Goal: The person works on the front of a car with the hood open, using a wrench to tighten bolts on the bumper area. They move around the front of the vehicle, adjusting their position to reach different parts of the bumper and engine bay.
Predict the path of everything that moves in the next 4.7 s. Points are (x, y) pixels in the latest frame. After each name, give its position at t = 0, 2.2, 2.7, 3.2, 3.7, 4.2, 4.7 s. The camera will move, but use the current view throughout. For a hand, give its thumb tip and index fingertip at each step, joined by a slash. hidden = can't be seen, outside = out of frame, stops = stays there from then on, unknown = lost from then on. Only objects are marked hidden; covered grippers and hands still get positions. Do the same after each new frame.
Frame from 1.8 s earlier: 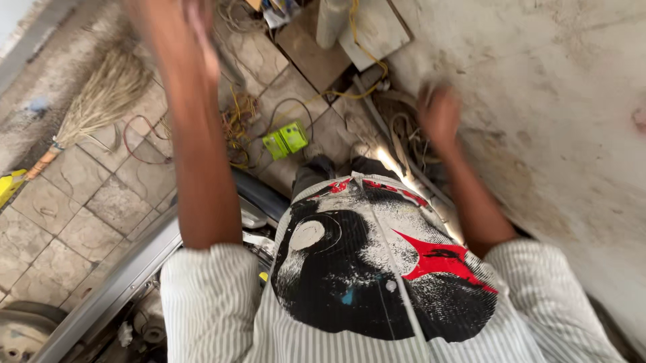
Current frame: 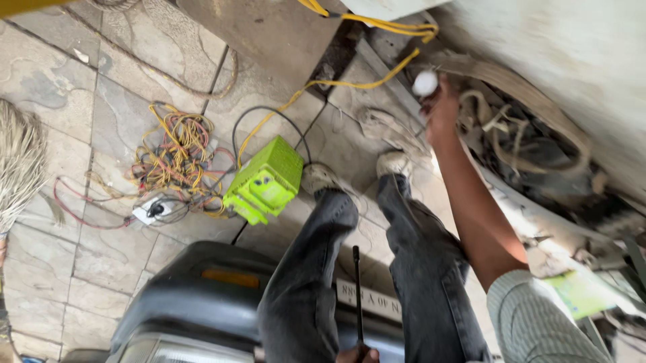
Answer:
black T-handle socket wrench: (358, 302) outside outside outside outside outside outside
left hand: (378, 341)/(375, 360) outside outside outside outside outside outside

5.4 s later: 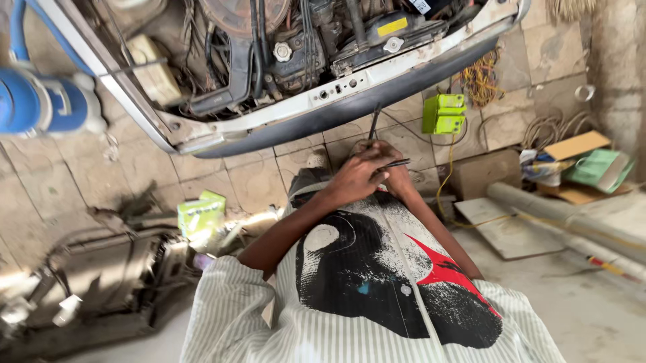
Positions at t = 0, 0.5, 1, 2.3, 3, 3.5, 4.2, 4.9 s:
black T-handle socket wrench: (372, 136) (374, 130) (334, 136) (302, 114) (268, 131) (259, 134) (145, 65) (132, 44)
dark steel T-handle socket wrench: (131, 68) hidden hidden hidden (143, 63) (154, 75) (133, 139) (105, 220)
left hand: (388, 174)/(395, 158) (374, 175)/(371, 152) (336, 170)/(343, 147) (264, 125)/(252, 105) (155, 87)/(145, 54) (151, 70)/(150, 68) (83, 150)/(100, 168) (109, 219)/(123, 224)
right hand: (371, 152)/(364, 144) (367, 142)/(360, 132) (350, 127)/(329, 138) (286, 120)/(285, 131) (258, 133)/(263, 139) (257, 125)/(255, 142) (142, 69)/(162, 67) (130, 52)/(133, 41)

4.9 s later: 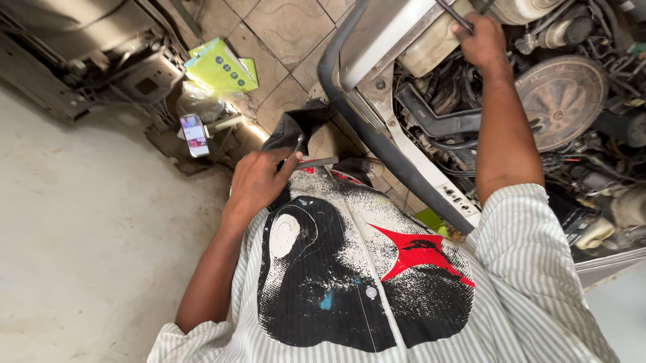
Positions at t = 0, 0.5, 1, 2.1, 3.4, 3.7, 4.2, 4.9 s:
black T-handle socket wrench: (456, 16) (445, 23) hidden hidden hidden hidden hidden hidden
dark steel T-handle socket wrench: (303, 161) (317, 148) (360, 158) (422, 190) (410, 181) (410, 180) stops
left hand: (299, 156)/(292, 159) (328, 157)/(318, 157) (352, 173)/(358, 161) (428, 183)/(424, 175) (406, 170)/(411, 154) (417, 169)/(417, 147) (422, 159)/(418, 144) (417, 157)/(412, 149)
right hand: (449, 19)/(459, 14) (434, 41)/(450, 1) (416, 116)/(412, 114) (428, 226)/(432, 218) (411, 198)/(416, 192) (414, 193)/(417, 188) (410, 185)/(417, 181) (409, 183)/(415, 177)

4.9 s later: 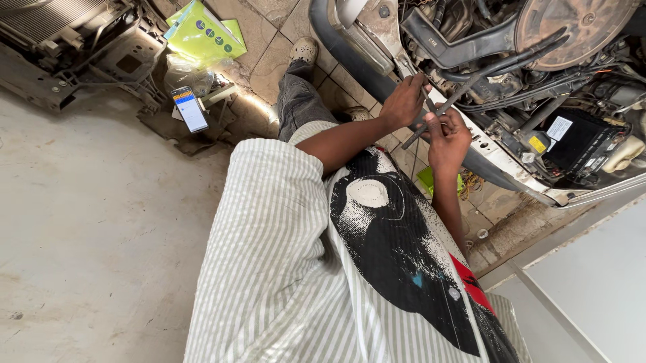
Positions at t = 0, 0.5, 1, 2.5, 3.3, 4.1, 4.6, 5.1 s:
dark steel T-handle socket wrench: (432, 107) (445, 91) (446, 85) (431, 73) (422, 75) (436, 101) (431, 66) (431, 67)
left hand: (433, 85)/(427, 78) (437, 84)/(434, 73) (427, 83)/(432, 68) (427, 9)/(429, 36) (434, 107)/(416, 91) (427, 96)/(431, 84) (424, 79)/(427, 69) (428, 90)/(437, 73)
right hand: (429, 113)/(435, 105) (443, 98)/(460, 88) (443, 74)/(487, 55) (430, 85)/(446, 59) (440, 5)/outside (485, 58)/(486, 43) (422, 106)/(437, 90) (436, 71)/(447, 48)

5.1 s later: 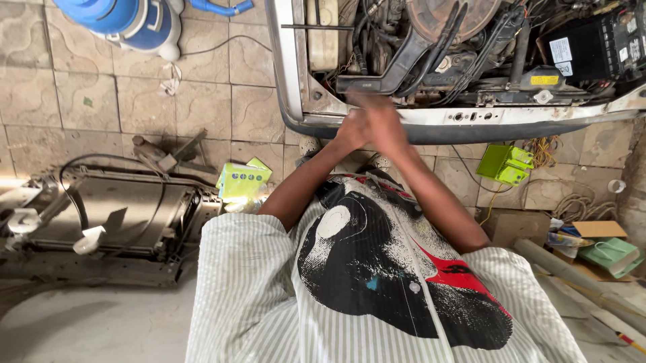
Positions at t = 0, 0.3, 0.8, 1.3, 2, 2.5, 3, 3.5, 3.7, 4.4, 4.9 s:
dark steel T-handle socket wrench: (361, 104) (362, 107) (408, 156) (501, 186) (604, 177) outside outside outside outside outside outside
left hand: (383, 116)/(380, 100) (371, 108)/(367, 110) (405, 172)/(410, 166) (493, 196)/(492, 182) (587, 196)/(599, 177) (645, 159)/outside outside outside outside outside outside
right hand: (352, 109)/(346, 91) (379, 135)/(376, 125) (417, 174)/(422, 160) (514, 207)/(520, 201) (610, 193)/(608, 192) outside outside outside outside outside outside

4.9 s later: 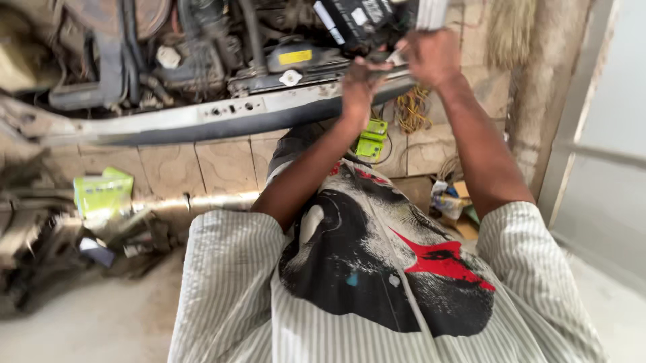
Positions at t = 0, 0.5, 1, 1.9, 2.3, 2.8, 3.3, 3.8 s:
dark steel T-handle socket wrench: (382, 66) (398, 84) (413, 103) (403, 90) (401, 95) (402, 87) (391, 101) (383, 121)
left hand: (367, 59)/(376, 64) (407, 90)/(398, 63) (420, 105)/(425, 78) (402, 93)/(412, 85) (403, 94)/(410, 85) (403, 87)/(407, 80) (402, 100)/(411, 91) (382, 127)/(390, 116)
right hand: (394, 39)/(403, 39) (321, 55)/(333, 52) (369, 84)/(375, 54) (411, 89)/(429, 76) (407, 102)/(407, 87) (404, 100)/(408, 84) (411, 109)/(398, 94) (391, 137)/(395, 122)

